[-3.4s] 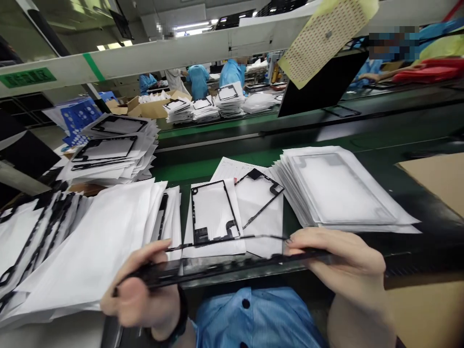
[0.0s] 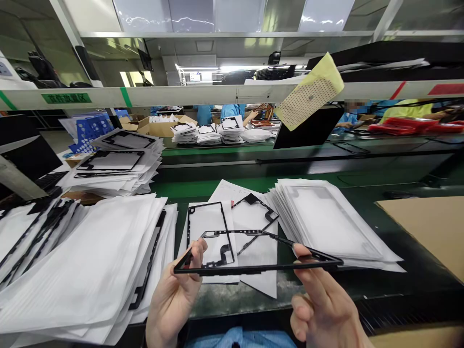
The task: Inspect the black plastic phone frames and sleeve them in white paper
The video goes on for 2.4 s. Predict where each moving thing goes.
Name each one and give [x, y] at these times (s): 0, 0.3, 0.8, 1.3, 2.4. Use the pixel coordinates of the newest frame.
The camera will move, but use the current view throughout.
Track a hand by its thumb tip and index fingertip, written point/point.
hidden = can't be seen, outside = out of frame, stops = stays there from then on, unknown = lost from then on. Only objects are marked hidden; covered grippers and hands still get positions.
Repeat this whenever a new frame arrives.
black plastic phone frame: [250, 251] [247, 257] [246, 257] [257, 247] [209, 263]
left hand: [193, 258]/[203, 238] [191, 259]/[196, 242] [195, 267]/[203, 246] [186, 263]/[198, 240] [193, 272]/[200, 276]
right hand: outside/[281, 252] [331, 272]/[301, 242] [284, 316]/[288, 235] [302, 287]/[291, 231] [260, 239]/[245, 244]

